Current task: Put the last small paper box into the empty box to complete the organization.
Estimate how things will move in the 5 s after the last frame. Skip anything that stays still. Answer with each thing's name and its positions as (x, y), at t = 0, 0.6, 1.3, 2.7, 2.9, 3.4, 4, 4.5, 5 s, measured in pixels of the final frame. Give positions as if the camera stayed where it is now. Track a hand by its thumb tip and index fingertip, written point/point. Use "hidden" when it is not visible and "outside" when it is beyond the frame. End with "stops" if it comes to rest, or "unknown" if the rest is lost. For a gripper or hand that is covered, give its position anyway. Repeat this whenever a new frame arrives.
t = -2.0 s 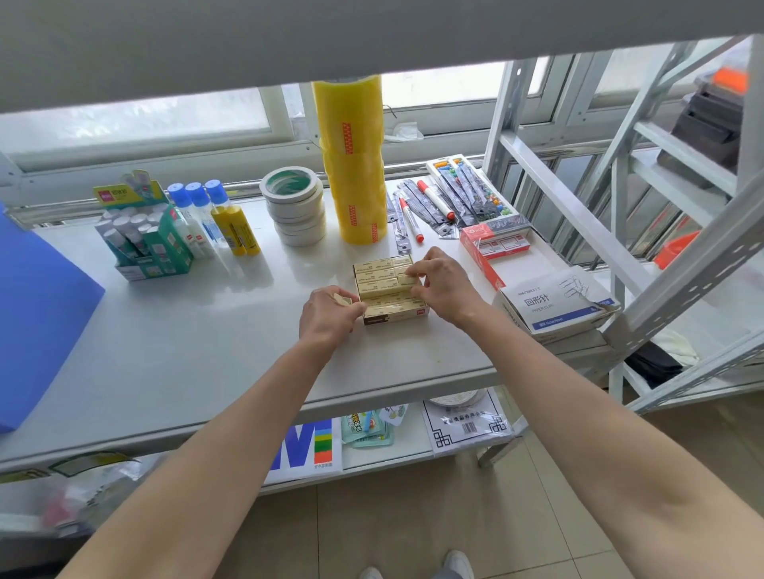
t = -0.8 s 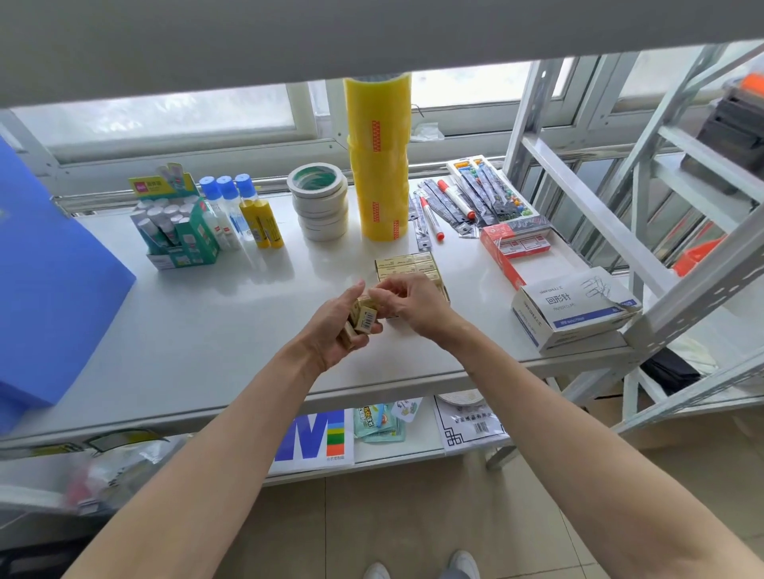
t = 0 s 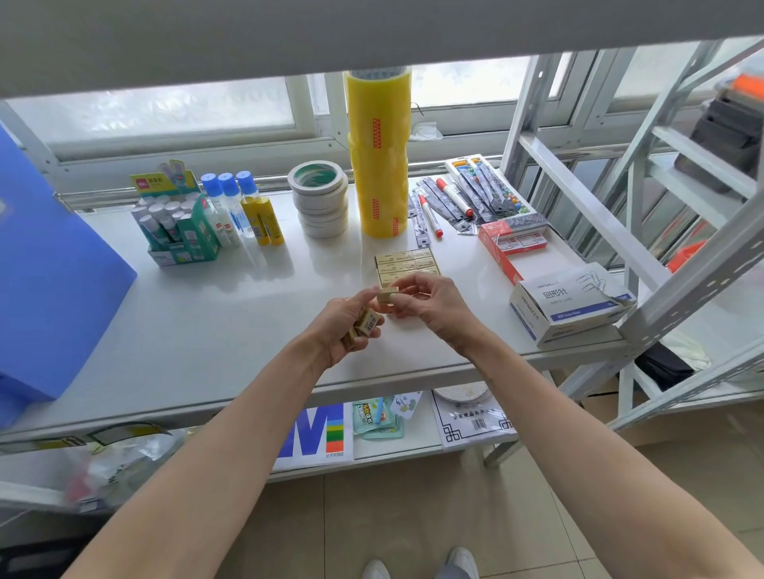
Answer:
small yellow paper box: (387, 294) (405, 284) (394, 290) hidden hidden hidden (392, 286) stops
small yellow paper box: hidden hidden hidden (387, 287) (390, 287) (396, 287) (414, 284) (410, 285) hidden
small yellow paper box: (357, 332) (358, 321) (361, 322) (357, 321) (358, 321) (369, 318) (368, 296) (372, 297) (349, 325)
left hand: (381, 286)/(386, 309) (377, 299)/(379, 301) (379, 303)/(385, 301) (380, 288)/(383, 291) (382, 288)/(384, 290) (395, 299)/(390, 297) (388, 295)/(380, 289) (387, 298)/(379, 292) (350, 270)/(381, 295)
right hand: (385, 298)/(391, 290) (409, 292)/(411, 278) (400, 291)/(398, 290) (395, 300)/(390, 277) (397, 299)/(392, 278) (403, 296)/(393, 275) (419, 291)/(420, 280) (418, 294)/(416, 291) (371, 285)/(366, 287)

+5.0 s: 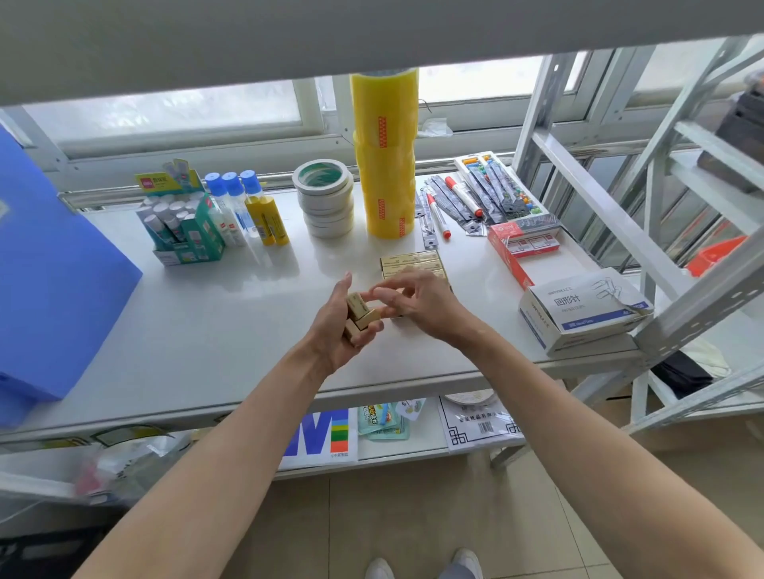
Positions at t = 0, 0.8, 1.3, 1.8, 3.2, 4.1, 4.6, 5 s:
small yellow paper box: (357, 306) (406, 296) (413, 294) (438, 286) hidden hidden hidden hidden
small yellow paper box: hidden hidden hidden hidden (364, 303) (382, 296) (395, 302) (413, 297)
small yellow paper box: (352, 330) (361, 331) (379, 324) (377, 319) (358, 333) (357, 343) (365, 329) (364, 331)
left hand: (354, 274)/(385, 299) (369, 280)/(391, 298) (405, 290)/(407, 304) (385, 290)/(386, 286) (352, 271)/(394, 297) (390, 308)/(388, 315) (385, 301)/(393, 310) (389, 310)/(385, 301)
right hand: (375, 291)/(370, 292) (400, 280)/(404, 288) (406, 301)/(411, 286) (438, 293)/(442, 279) (396, 283)/(396, 288) (387, 293)/(372, 281) (392, 310)/(391, 291) (409, 301)/(416, 289)

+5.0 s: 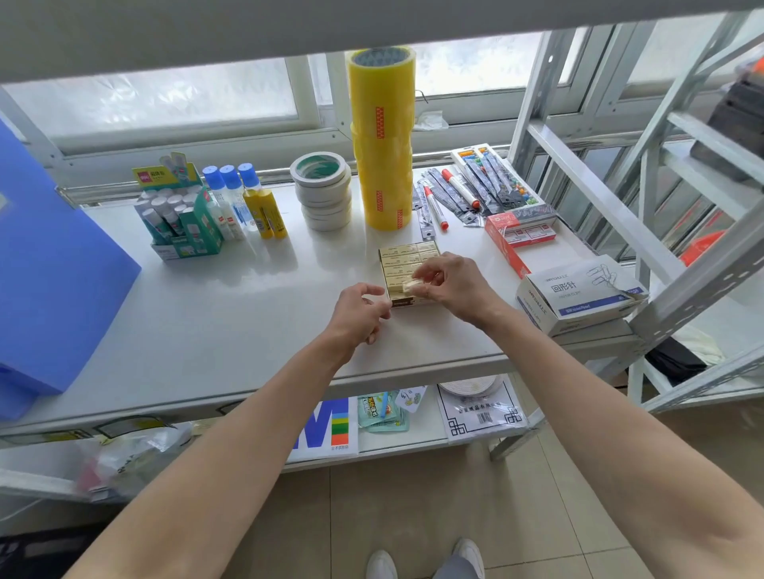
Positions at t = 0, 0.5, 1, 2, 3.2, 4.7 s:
small yellow paper box: hidden hidden (370, 314) (395, 292) (418, 289) hidden
small yellow paper box: (364, 320) (363, 324) (362, 327) hidden hidden (386, 286)
left hand: (388, 300)/(384, 291) (386, 303)/(385, 295) (356, 275)/(381, 290) (388, 285)/(394, 303) (391, 297)/(384, 293) (390, 288)/(388, 291)
right hand: (408, 290)/(414, 278) (402, 292)/(402, 291) (400, 275)/(397, 275) (393, 283)/(392, 287) (423, 288)/(422, 287) (384, 299)/(396, 290)

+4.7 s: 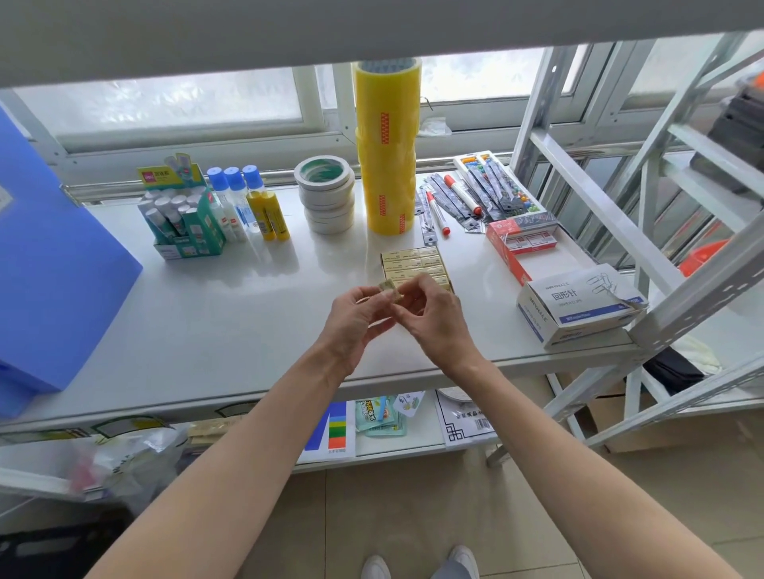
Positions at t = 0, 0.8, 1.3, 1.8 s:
small yellow paper box: (388, 290) (442, 288) stops
left hand: (392, 293)/(390, 296) (390, 290)/(381, 280) (390, 297)/(382, 288) (373, 303)/(382, 294)
right hand: (386, 304)/(398, 295) (446, 289)/(449, 279) (446, 291)/(444, 298) (455, 280)/(446, 280)

